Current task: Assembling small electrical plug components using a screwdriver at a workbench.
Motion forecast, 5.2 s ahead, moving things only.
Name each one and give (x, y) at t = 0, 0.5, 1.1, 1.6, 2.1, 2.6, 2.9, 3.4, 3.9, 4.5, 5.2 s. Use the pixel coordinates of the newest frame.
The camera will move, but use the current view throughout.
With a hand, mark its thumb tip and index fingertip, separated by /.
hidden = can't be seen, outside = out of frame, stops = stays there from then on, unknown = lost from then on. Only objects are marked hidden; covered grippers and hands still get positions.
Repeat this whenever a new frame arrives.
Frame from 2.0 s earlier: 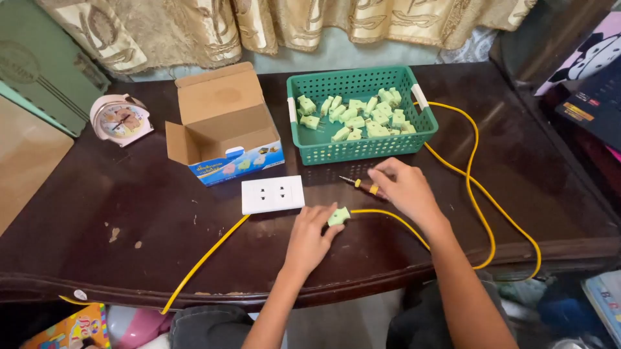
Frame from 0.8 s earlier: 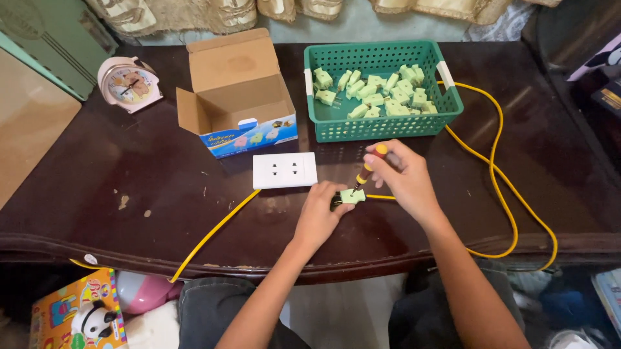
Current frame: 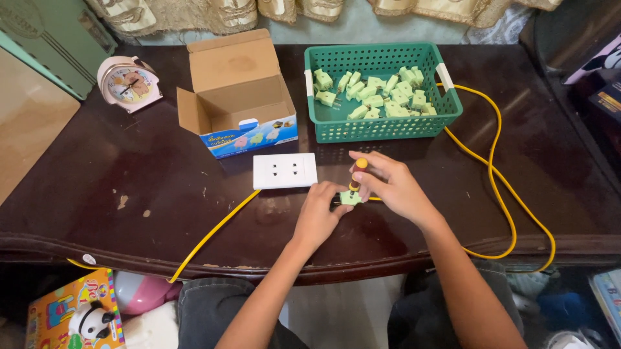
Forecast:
right hand: (357, 175)/(350, 157) (354, 177)/(357, 170) (351, 174)/(361, 163) (361, 166)/(350, 151) (359, 166)/(346, 157) (349, 172)/(355, 163) (361, 166)/(350, 154) (349, 173)/(356, 164) (360, 162)/(344, 150) (350, 169)/(353, 162) (352, 166)/(360, 158)

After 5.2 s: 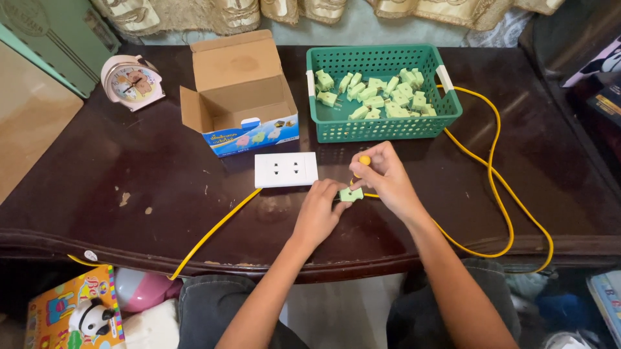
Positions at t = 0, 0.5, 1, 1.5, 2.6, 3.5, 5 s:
red and yellow screwdriver: (360, 170) (357, 174) (352, 179) (362, 182) (357, 173) stops
left hand: (350, 205)/(346, 191) (349, 205)/(346, 191) (349, 205)/(350, 193) (353, 211)/(356, 199) (348, 201)/(346, 189) stops
right hand: (353, 165)/(361, 156) (358, 165)/(353, 160) (357, 171)/(337, 163) (358, 159)/(360, 156) (356, 164)/(358, 161) (356, 169)/(353, 157) (354, 163)/(358, 161)

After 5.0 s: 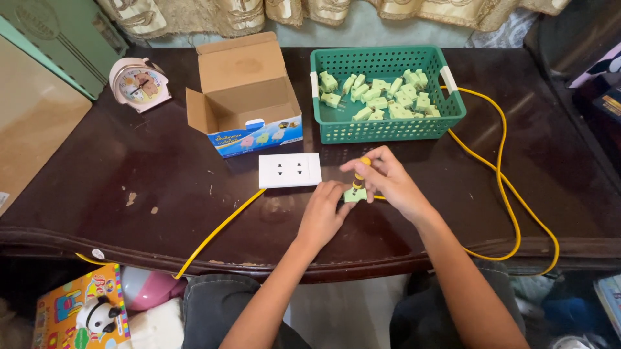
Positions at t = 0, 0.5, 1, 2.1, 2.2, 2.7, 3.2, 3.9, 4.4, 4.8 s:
right hand: (357, 163)/(361, 161) (358, 162)/(368, 159) (362, 160)/(363, 151) (366, 156)/(361, 147) (368, 155)/(363, 145) (367, 157)/(361, 148) (357, 164)/(360, 156) (367, 156)/(362, 152) (370, 160)/(354, 152) (359, 166)/(358, 161)

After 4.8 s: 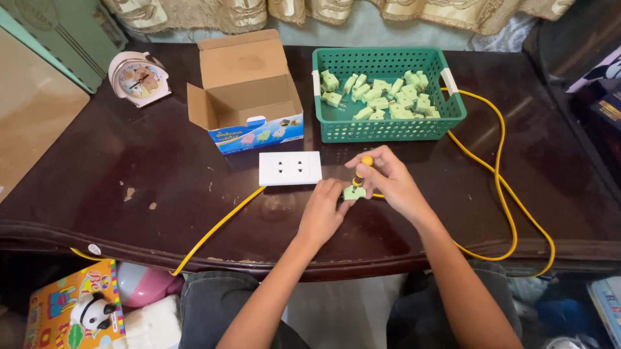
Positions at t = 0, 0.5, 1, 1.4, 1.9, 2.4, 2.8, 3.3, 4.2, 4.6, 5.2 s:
red and yellow screwdriver: (361, 174) (362, 172) (361, 171) (365, 167) (361, 170) (360, 171) (362, 173) (361, 172) (360, 171) (359, 171) (376, 159)
right hand: (360, 164)/(359, 160) (359, 163)/(362, 157) (357, 165)/(360, 154) (365, 155)/(364, 149) (360, 161)/(357, 154) (369, 161)/(358, 146) (360, 165)/(364, 159) (361, 161)/(362, 154) (367, 154)/(356, 145) (359, 160)/(354, 156) (387, 143)/(379, 138)

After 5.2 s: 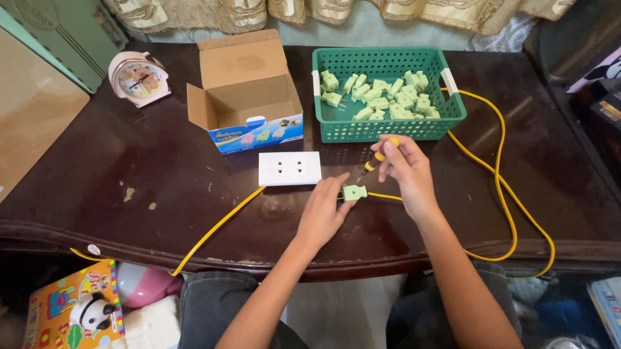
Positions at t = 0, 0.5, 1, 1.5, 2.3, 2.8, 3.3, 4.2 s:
red and yellow screwdriver: (376, 159) (366, 167) (366, 162) (371, 159) (376, 167) (366, 172) (366, 170) (370, 162)
light green plug body: (354, 193) (354, 206) (355, 205) (355, 205) (353, 206) (351, 202) (351, 202) (351, 209)
small metal screw: (358, 179) (349, 191) (344, 178) stops
left hand: (353, 204)/(349, 178) (351, 220)/(344, 174) (369, 217)/(354, 186) (371, 218)/(354, 184) (354, 218)/(348, 198) (351, 216)/(345, 200) (352, 216)/(345, 200) (349, 199)/(351, 195)
right hand: (387, 143)/(379, 138) (373, 149)/(368, 148) (376, 149)/(373, 146) (380, 147)/(379, 144) (388, 182)/(393, 167) (374, 204)/(383, 196) (377, 181)/(383, 168) (372, 200)/(373, 198)

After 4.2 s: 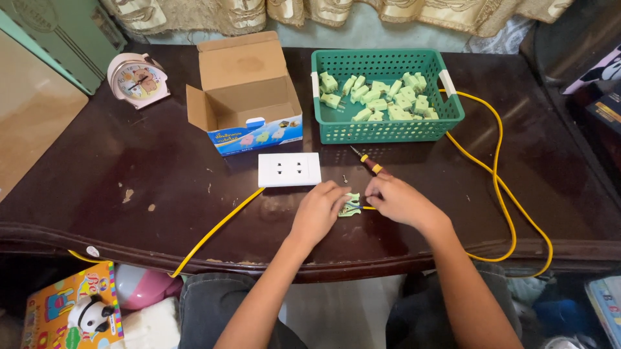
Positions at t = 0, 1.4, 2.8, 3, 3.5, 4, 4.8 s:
red and yellow screwdriver: (370, 163) (370, 163) (369, 162) (368, 162) (358, 160) (351, 181) (350, 174)
brass plug prong: hidden (342, 177) hidden hidden (318, 177) (322, 164) (327, 167)
brass plug prong: hidden (345, 181) (323, 203) stops
left hand: (348, 199)/(349, 195) (336, 180)/(335, 174) (316, 197)/(316, 197) (313, 199)/(312, 200) (316, 179)/(317, 176) (318, 172)/(315, 161) (325, 177)/(323, 168)
right hand: (371, 200)/(372, 198) (373, 185)/(367, 184) (376, 169)/(385, 163) (374, 174)/(380, 167) (367, 174)/(361, 152) (342, 191)/(350, 180) (350, 178)/(344, 172)

